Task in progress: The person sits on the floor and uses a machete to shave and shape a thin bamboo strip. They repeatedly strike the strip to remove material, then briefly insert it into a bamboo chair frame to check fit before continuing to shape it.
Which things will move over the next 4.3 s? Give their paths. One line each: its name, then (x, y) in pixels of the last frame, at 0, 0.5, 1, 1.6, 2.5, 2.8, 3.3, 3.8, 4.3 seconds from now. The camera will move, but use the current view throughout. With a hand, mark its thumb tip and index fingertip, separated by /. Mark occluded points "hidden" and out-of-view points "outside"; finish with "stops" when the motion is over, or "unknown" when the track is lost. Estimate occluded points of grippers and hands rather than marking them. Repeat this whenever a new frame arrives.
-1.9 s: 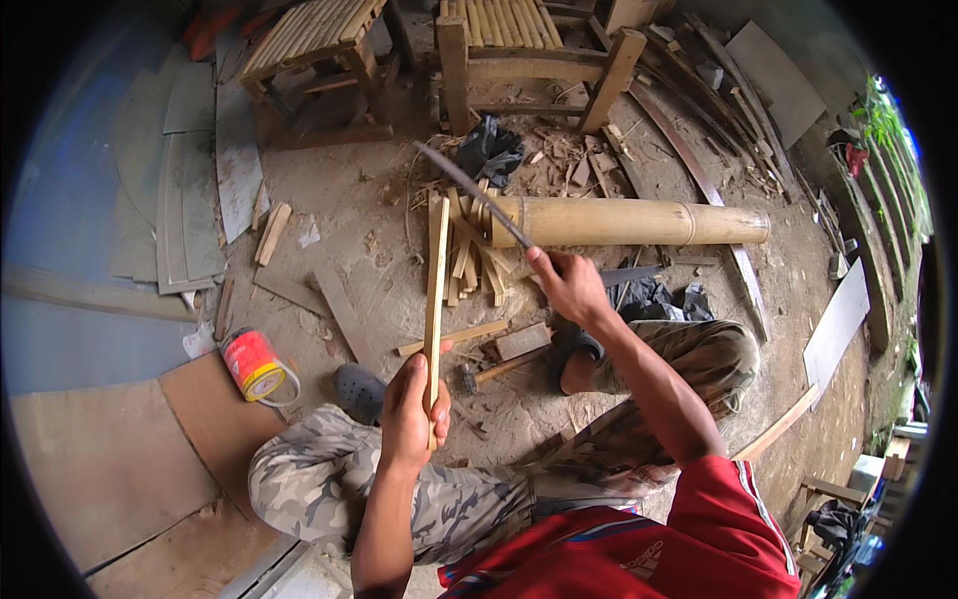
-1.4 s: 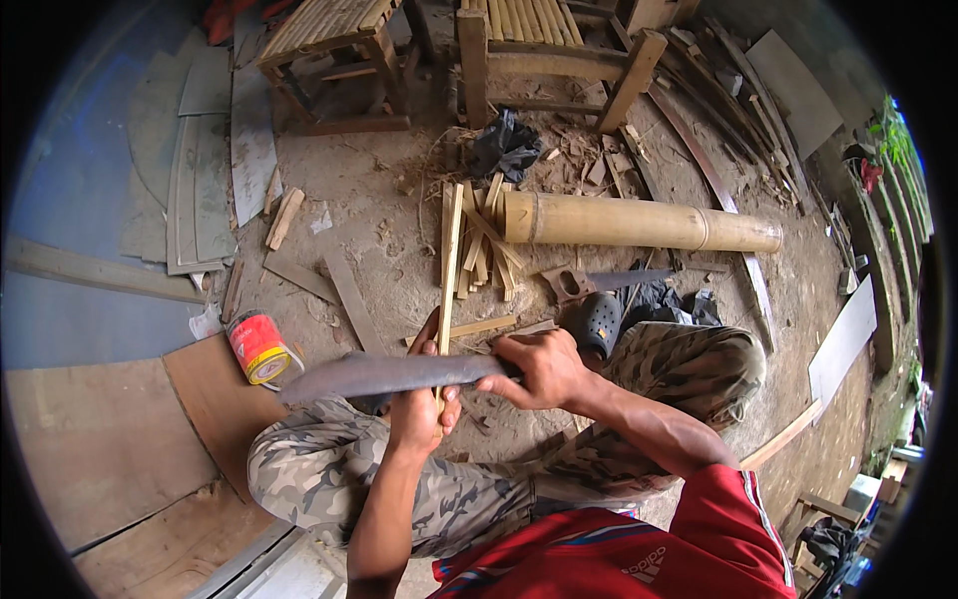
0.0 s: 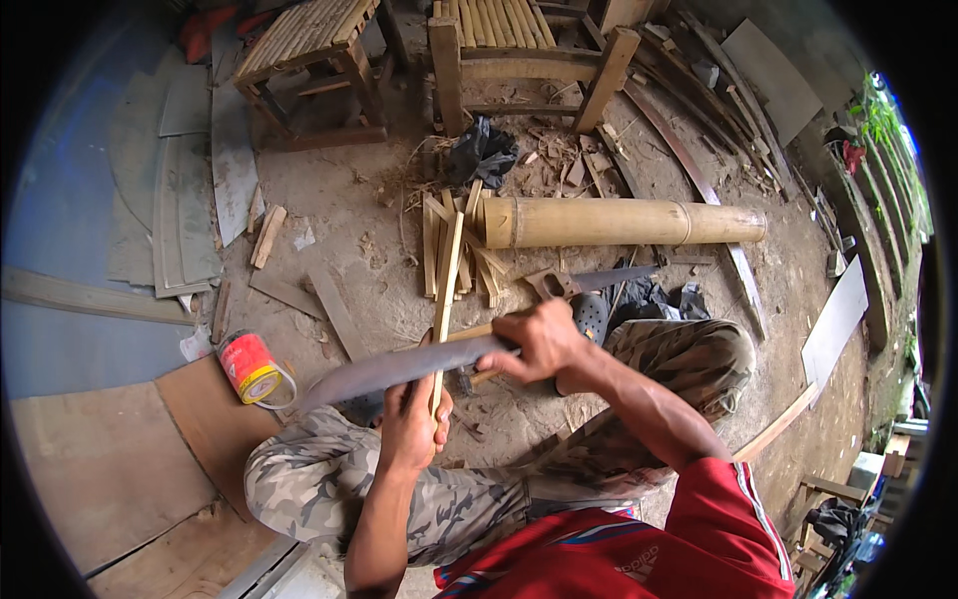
machete: (431, 359) (490, 208) (439, 324) (442, 319) (414, 388) (431, 314) (433, 358) (478, 264) (450, 318)
left hand: (425, 363)/(435, 339) (422, 368)/(437, 344) (418, 361)/(442, 351) (427, 368)/(437, 341) (409, 362)/(444, 370) (416, 365)/(442, 380) (422, 361)/(441, 379) (431, 368)/(450, 382) (431, 362)/(453, 372)
right hand: (485, 359)/(506, 335) (525, 242)/(543, 267) (483, 338)/(509, 328) (502, 323)/(521, 303) (462, 399)/(496, 371) (480, 337)/(518, 326) (483, 333)/(517, 323) (509, 285)/(535, 290) (503, 328)/(514, 300)

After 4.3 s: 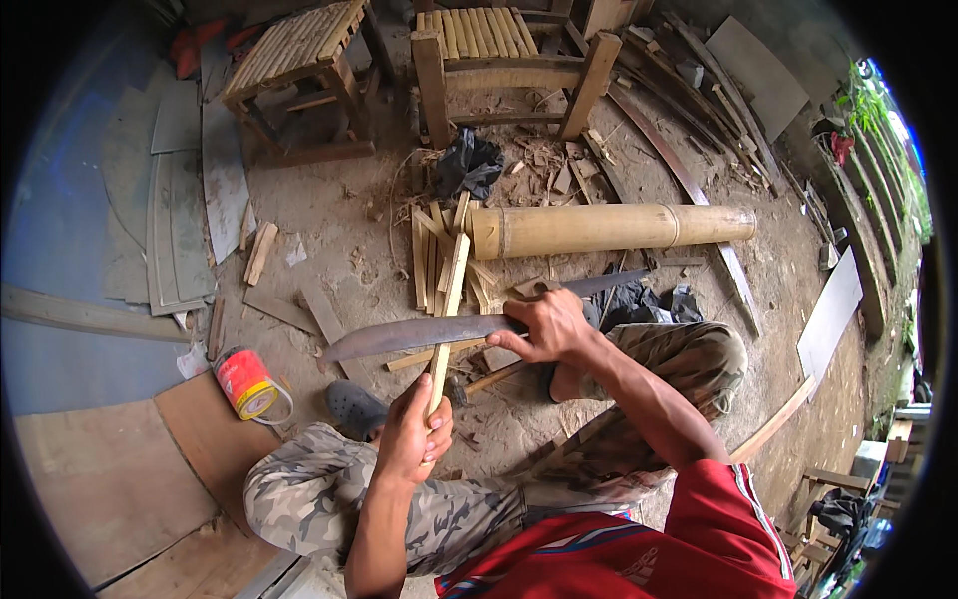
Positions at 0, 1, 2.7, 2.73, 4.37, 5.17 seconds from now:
machete: (442, 329) (479, 266) (416, 393) (417, 390) (578, 209) (405, 311)
thin bamboo strip: (446, 332) (358, 347) (443, 346) (445, 343) (548, 294) (405, 301)
left hand: (423, 374)/(445, 383) (399, 363)/(383, 347) (430, 377)/(455, 381) (429, 376)/(455, 380) (525, 316)/(542, 318) (390, 348)/(417, 348)
right hand: (494, 338)/(505, 310) (466, 368)/(487, 356) (463, 407)/(496, 369) (464, 404)/(496, 366) (610, 242)/(642, 246) (462, 323)/(503, 288)

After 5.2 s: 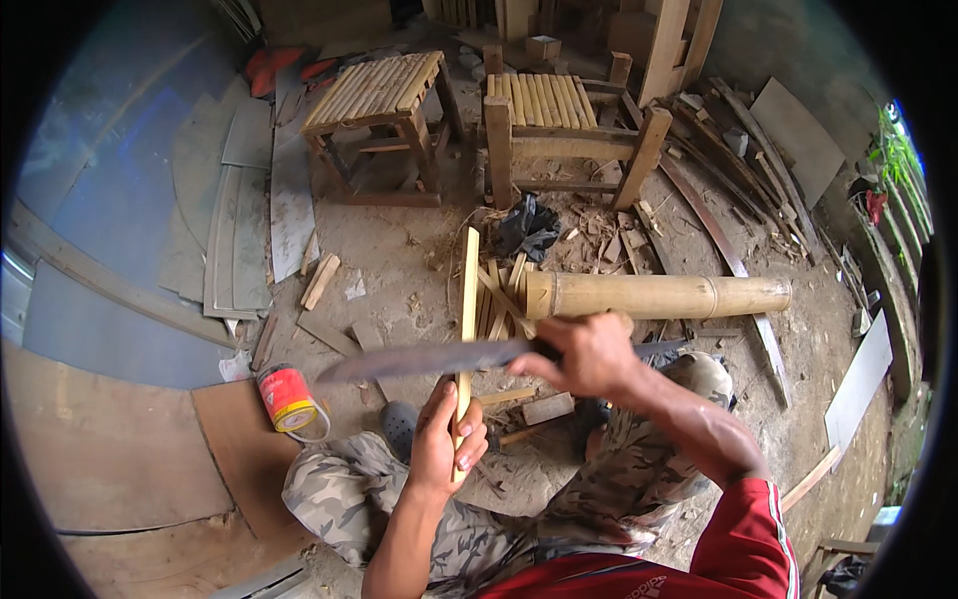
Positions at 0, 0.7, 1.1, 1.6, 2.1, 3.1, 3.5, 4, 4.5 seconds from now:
machete: (464, 356) (459, 329) (474, 352) (529, 185) (476, 293) (532, 184) (490, 287) (477, 347) (547, 173)
thin bamboo strip: (465, 347) (466, 343) (481, 330) (486, 334) (473, 334) (490, 339) (484, 349) (485, 356) (471, 341)
left hand: (447, 387)/(471, 391) (455, 372)/(467, 345) (468, 372)/(476, 341) (467, 383)/(477, 349) (466, 379)/(469, 347) (475, 398)/(478, 358) (462, 384)/(481, 353) (464, 389)/(479, 358) (460, 388)/(463, 353)
right hand: (514, 373)/(552, 346) (503, 354)/(539, 325) (522, 334)/(548, 312) (570, 228)/(591, 255) (522, 330)/(549, 309) (579, 247)/(588, 269) (536, 320)/(561, 305) (533, 325)/(553, 298) (579, 218)/(594, 248)

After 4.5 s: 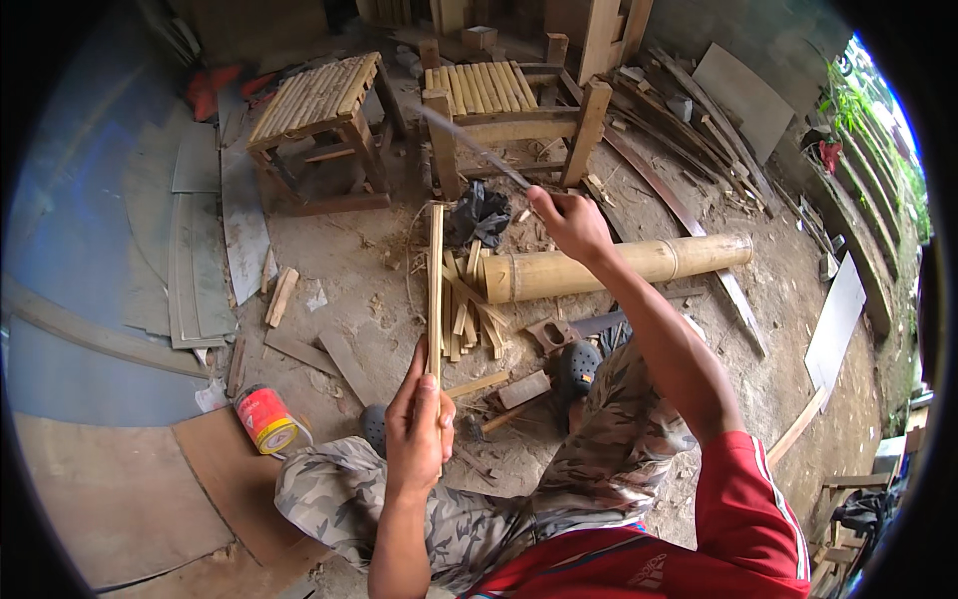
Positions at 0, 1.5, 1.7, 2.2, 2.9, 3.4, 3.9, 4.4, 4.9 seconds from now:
machete: (491, 157) (467, 261) (452, 216) (434, 345) (431, 356) (442, 287) (441, 292) (429, 365) (434, 290)
thin bamboo strip: (434, 329) (433, 342) (427, 341) (443, 348) (438, 347) (444, 355) (430, 350) (431, 340) (424, 351)
left hand: (430, 377)/(428, 343) (437, 382)/(443, 378) (434, 386)/(443, 379) (449, 384)/(458, 377) (445, 388)/(448, 380) (447, 388)/(453, 385) (438, 383)/(444, 378) (443, 386)/(443, 375) (437, 388)/(435, 377)
right hand: (526, 197)/(546, 225) (499, 269)/(523, 255) (507, 246)/(537, 252) (482, 352)/(509, 315) (482, 338)/(512, 314) (490, 305)/(508, 288) (492, 305)/(520, 297) (477, 345)/(503, 324) (476, 318)/(494, 296)

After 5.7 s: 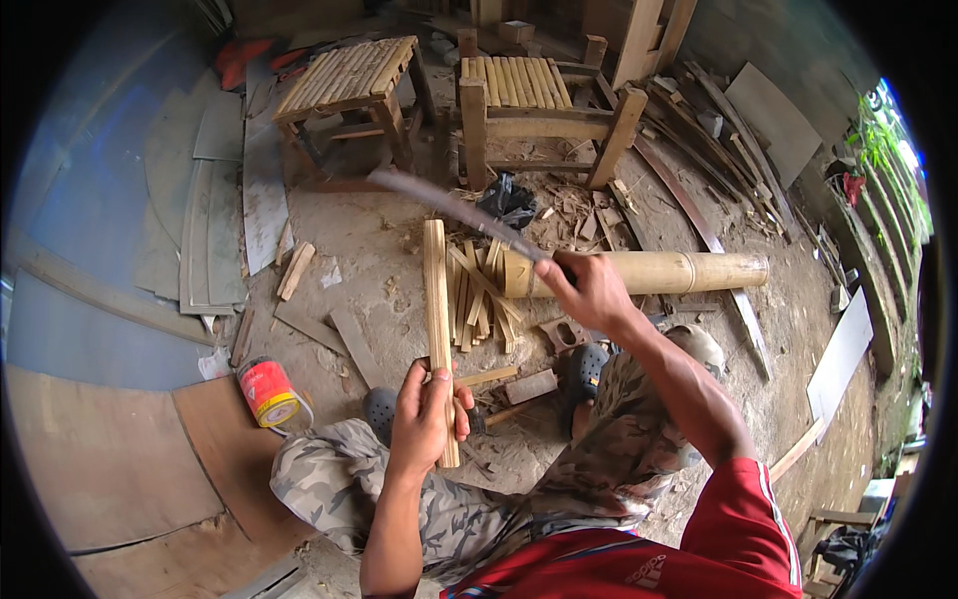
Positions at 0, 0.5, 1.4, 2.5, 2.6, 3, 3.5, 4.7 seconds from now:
machete: (476, 219) (463, 305) (471, 223) (450, 338) (456, 288) (465, 234) (446, 297) (451, 315)
thin bamboo strip: (440, 341) (465, 342) (443, 343) (450, 353) (443, 353) (448, 361) (448, 360) (441, 363)
left hand: (445, 369)/(457, 364) (466, 382)/(464, 364) (440, 376)/(458, 375) (432, 368)/(463, 399) (429, 364)/(459, 392) (431, 371)/(465, 396) (439, 372)/(457, 350) (433, 372)/(459, 356)
right hand: (534, 271)/(552, 280) (507, 323)/(528, 294) (520, 252)/(550, 272) (500, 329)/(529, 303) (501, 310)/(526, 282) (516, 258)/(545, 260) (495, 318)/(524, 296) (502, 316)/(529, 295)

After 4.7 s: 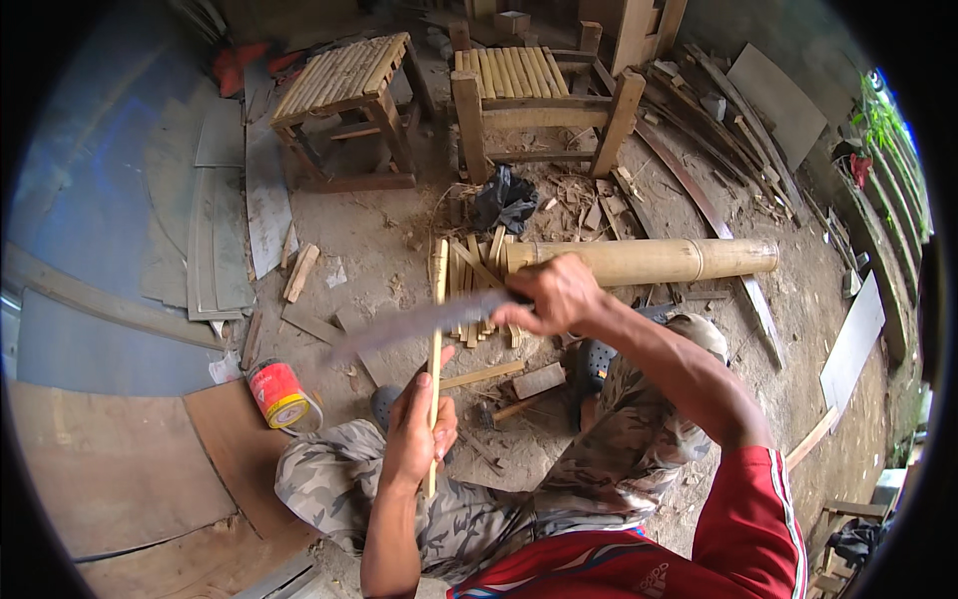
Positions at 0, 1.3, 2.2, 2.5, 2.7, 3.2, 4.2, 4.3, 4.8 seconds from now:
machete: (446, 314) (437, 329) (440, 343) (446, 233) (460, 212) (447, 270) (566, 194) (556, 181) (426, 389)
thin bamboo strip: (436, 364) (426, 350) (437, 357) (425, 352) (397, 340) (379, 343) (485, 361) (485, 356) (437, 330)
left hand: (427, 374)/(455, 356) (410, 369)/(444, 359) (426, 370)/(451, 368) (411, 368)/(438, 353) (394, 359)/(410, 333) (385, 354)/(379, 342) (422, 387)/(471, 383) (449, 390)/(480, 376) (416, 368)/(440, 359)
right hand: (496, 315)/(526, 291) (496, 343)/(533, 313) (492, 312)/(526, 298) (502, 258)/(541, 277) (510, 264)/(543, 284) (485, 349)/(497, 340) (537, 232)/(549, 256) (537, 229)/(543, 259) (469, 398)/(502, 367)

